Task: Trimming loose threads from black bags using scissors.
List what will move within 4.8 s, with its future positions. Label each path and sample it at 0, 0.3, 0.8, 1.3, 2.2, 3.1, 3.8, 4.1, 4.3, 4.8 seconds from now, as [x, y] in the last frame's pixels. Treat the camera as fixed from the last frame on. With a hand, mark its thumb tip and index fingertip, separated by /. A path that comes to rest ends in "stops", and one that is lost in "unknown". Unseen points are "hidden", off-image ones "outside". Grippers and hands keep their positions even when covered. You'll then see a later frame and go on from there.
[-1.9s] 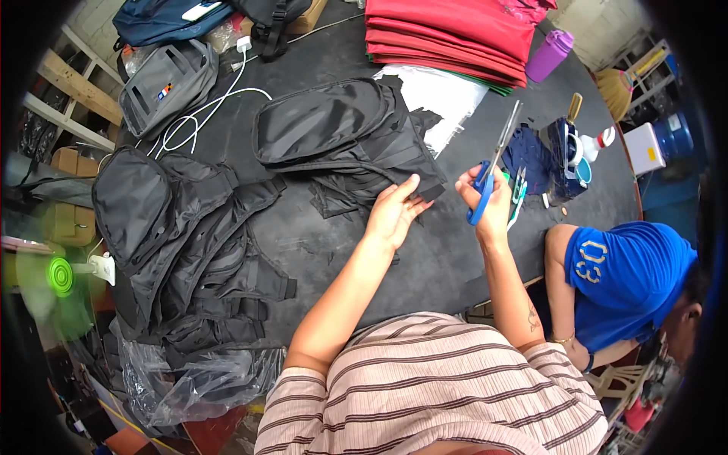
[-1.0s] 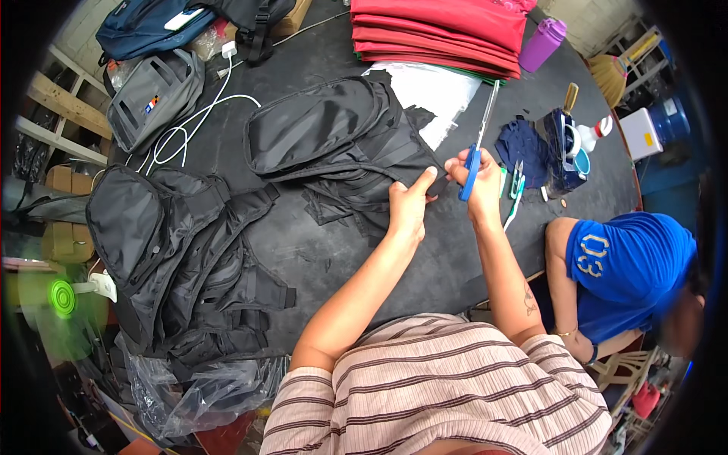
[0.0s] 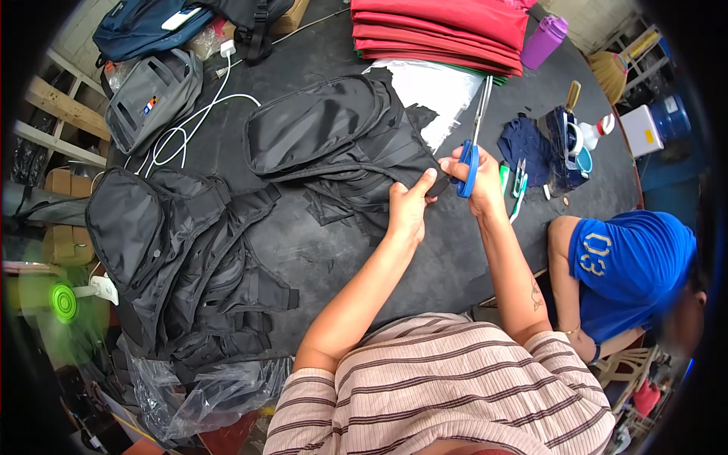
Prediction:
blue-handled scissors: [473, 146] [476, 146] [477, 194] [457, 224] [455, 225] [453, 258] [444, 254] [462, 255] [452, 252] [431, 246]
black bag: [339, 136] [341, 136] [341, 136] [340, 137] [338, 137] [327, 145] stops
left hand: [432, 171]/[432, 175] [432, 169]/[433, 173] [435, 173]/[437, 181] [435, 174]/[437, 182] [435, 174]/[436, 182] [385, 212]/[381, 207] [380, 207]/[371, 206] [382, 211]/[375, 205] [377, 215]/[372, 200] [380, 218]/[366, 198]
right hand: [446, 164]/[455, 154] [448, 163]/[457, 156] [455, 204]/[455, 207] [453, 235]/[448, 246] [441, 230]/[447, 247] [462, 267]/[467, 287] [450, 266]/[462, 280] [475, 265]/[480, 283] [462, 261]/[472, 280] [430, 256]/[450, 270]

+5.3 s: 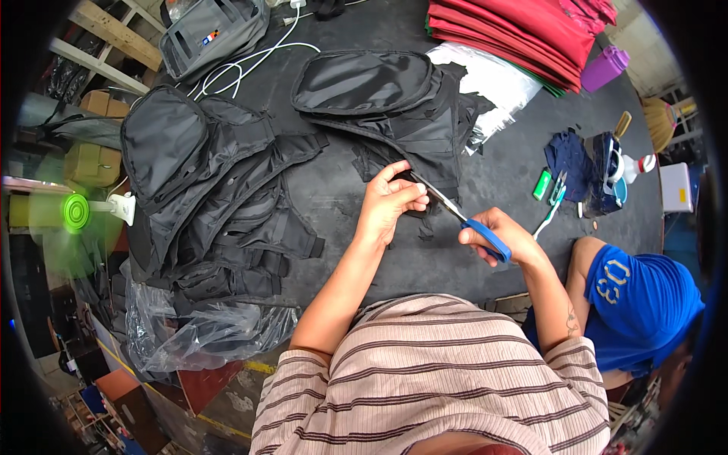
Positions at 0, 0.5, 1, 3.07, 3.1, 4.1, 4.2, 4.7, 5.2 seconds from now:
blue-handled scissors: [466, 221] [506, 202] [513, 193] [520, 157] [522, 159] [519, 156] [502, 179] [499, 212] [495, 210]
black bag: [383, 105] [351, 94] [201, 67] [239, 99] stops
black bag: hidden hidden [394, 122] [413, 90] [415, 91] [422, 95] [422, 94] [417, 94] [416, 94]
left hand: [422, 186]/[409, 164] [431, 104]/[404, 84] [157, 118]/[191, 87] [458, 152]/[459, 149] [459, 153]/[461, 148] [468, 162]/[470, 147] [469, 161]/[472, 146] [469, 160]/[468, 143] [470, 161]/[467, 143]
right hand: [456, 235]/[476, 247] [502, 207]/[497, 225] [514, 197]/[501, 214] [486, 163]/[498, 161] [490, 163]/[502, 162] [498, 162]/[497, 169] [491, 183]/[487, 191] [496, 223]/[487, 231] [488, 224]/[485, 229]

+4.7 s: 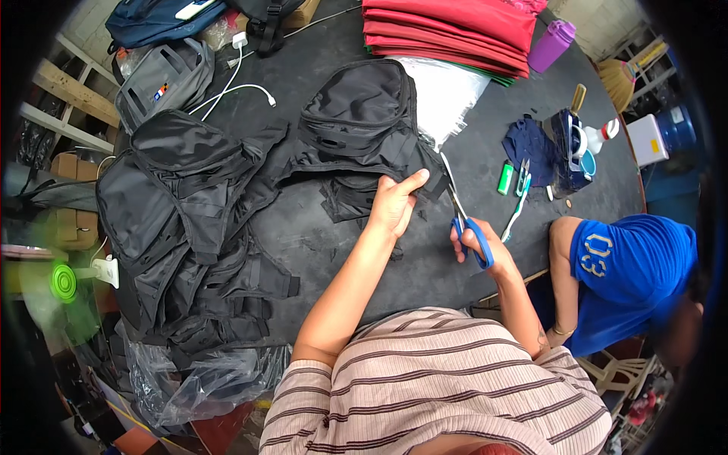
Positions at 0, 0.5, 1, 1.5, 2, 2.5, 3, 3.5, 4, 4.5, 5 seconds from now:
blue-handled scissors: [463, 218] [459, 218] [458, 217] [458, 219] [472, 212] [483, 248] [488, 244] [472, 233] [463, 224] [502, 226] [485, 203]
black bag: [361, 119] [359, 120] [359, 120] [361, 119] [360, 125] [362, 127] [361, 125] [362, 126] [361, 125] [368, 126] [303, 152]
left hand: [424, 174]/[421, 156] [425, 175]/[420, 157] [424, 177]/[420, 161] [423, 178]/[419, 160] [418, 184]/[419, 181] [419, 212]/[419, 205] [421, 207]/[414, 202] [416, 216]/[414, 203] [415, 215]/[410, 201] [337, 163]/[354, 142] [383, 118]/[375, 114]
right hand: [461, 231]/[455, 238] [453, 234]/[453, 237] [450, 232]/[451, 239] [445, 226]/[451, 241] [462, 218]/[462, 236] [497, 261]/[494, 271] [501, 263]/[505, 267] [481, 249]/[490, 253] [469, 241]/[480, 244] [511, 249]/[516, 250] [484, 213]/[474, 225]

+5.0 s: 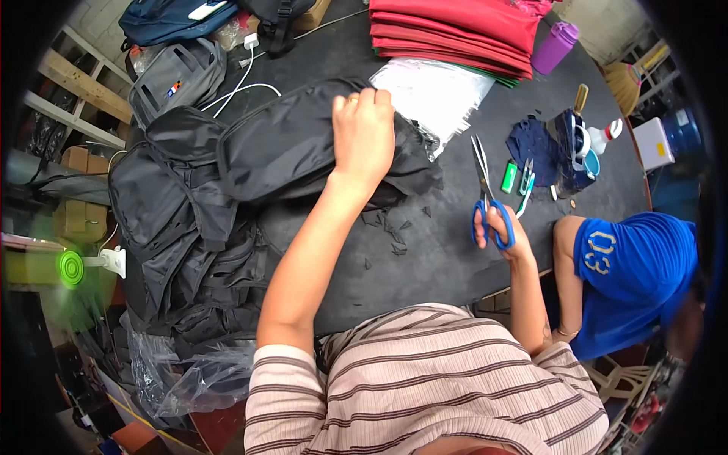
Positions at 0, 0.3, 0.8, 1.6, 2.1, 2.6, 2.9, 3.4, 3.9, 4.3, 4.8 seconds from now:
blue-handled scissors: [488, 199] [480, 169] [496, 180] [486, 158] [481, 158] [467, 226] [466, 224] [465, 226] [490, 226] [475, 248] [475, 245]
black bag: [313, 146] [327, 142] [333, 150] [339, 144] [338, 143] [336, 144] [336, 145] [337, 145] [337, 151] [337, 151] [332, 147]
left hand: [389, 114]/[382, 110] [378, 179]/[379, 171] [434, 192]/[433, 183] [438, 186]/[437, 180] [438, 183]/[435, 172] [439, 180]/[433, 172] [440, 182]/[436, 174] [439, 182]/[435, 174] [415, 198]/[418, 200] [406, 213]/[404, 211] [400, 211]/[396, 205]
right hand: [487, 208]/[478, 221] [457, 176]/[461, 182] [464, 193]/[476, 185] [452, 180]/[468, 162] [455, 174]/[464, 170] [460, 245]/[459, 246] [459, 242]/[460, 245] [455, 235]/[459, 248] [495, 235]/[489, 256] [489, 252]/[487, 277] [495, 248]/[488, 274]

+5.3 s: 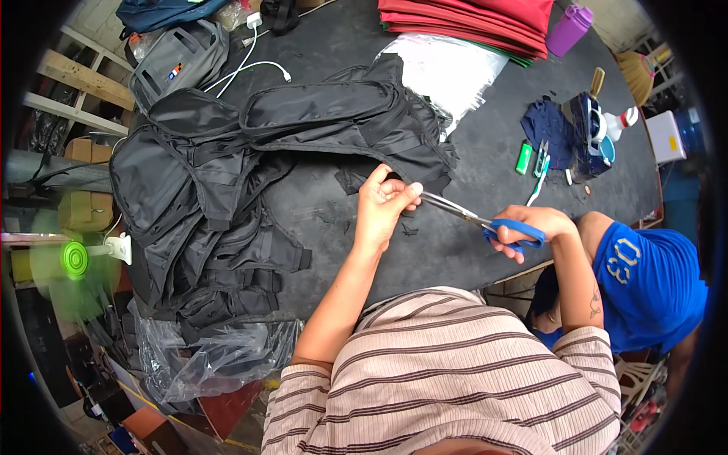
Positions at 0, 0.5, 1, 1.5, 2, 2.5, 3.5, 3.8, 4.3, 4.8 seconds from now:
blue-handled scissors: [483, 223] [487, 214] [463, 212] [464, 211] [498, 206] [501, 190] [523, 168] [510, 99] [469, 114] [505, 135]
black bag: [338, 118] [337, 116] [335, 117] [336, 116] [327, 111] [180, 157] [191, 137] stops
black bag: hidden hidden hidden hidden hidden [375, 120] [404, 107] [401, 41] [384, 103] [387, 95]
left hand: [416, 183]/[407, 175] [412, 192]/[403, 173] [409, 195]/[393, 169] [409, 196]/[395, 173] [355, 125]/[328, 122] [93, 198]/[81, 187] [383, 116]/[395, 104] [377, 85]/[398, 67] [398, 161]/[396, 164] [451, 154]/[446, 137]
right hand: [497, 232]/[504, 250] [493, 224]/[507, 238] [466, 232]/[484, 234] [462, 233]/[483, 234] [504, 222]/[504, 230] [504, 197]/[497, 214] [513, 171]/[500, 177] [503, 110]/[484, 100] [445, 137]/[452, 127] [463, 159]/[484, 139]

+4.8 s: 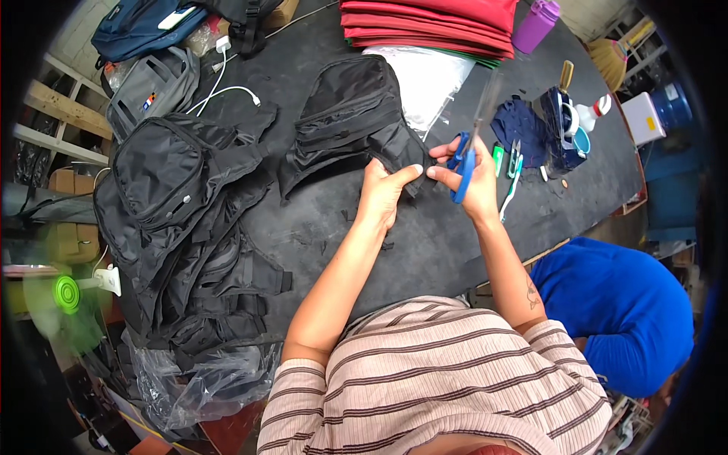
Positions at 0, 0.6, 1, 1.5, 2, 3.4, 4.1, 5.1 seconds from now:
blue-handled scissors: [471, 142] [454, 192] [458, 200] [455, 202] [455, 207] [446, 154] [463, 216] [439, 208]
left hand: [419, 167]/[413, 151] [417, 155]/[411, 134] [419, 154]/[413, 138] [420, 155]/[415, 141] [419, 156]/[414, 141] [392, 188]/[380, 159] [385, 187]/[370, 154] [384, 188]/[351, 154]
right hand: [431, 171]/[450, 149] [449, 211]/[447, 215] [451, 226]/[452, 222] [449, 225]/[448, 226] [439, 220]/[449, 229] [418, 179]/[426, 173] [483, 228]/[483, 246] [448, 224]/[461, 232]

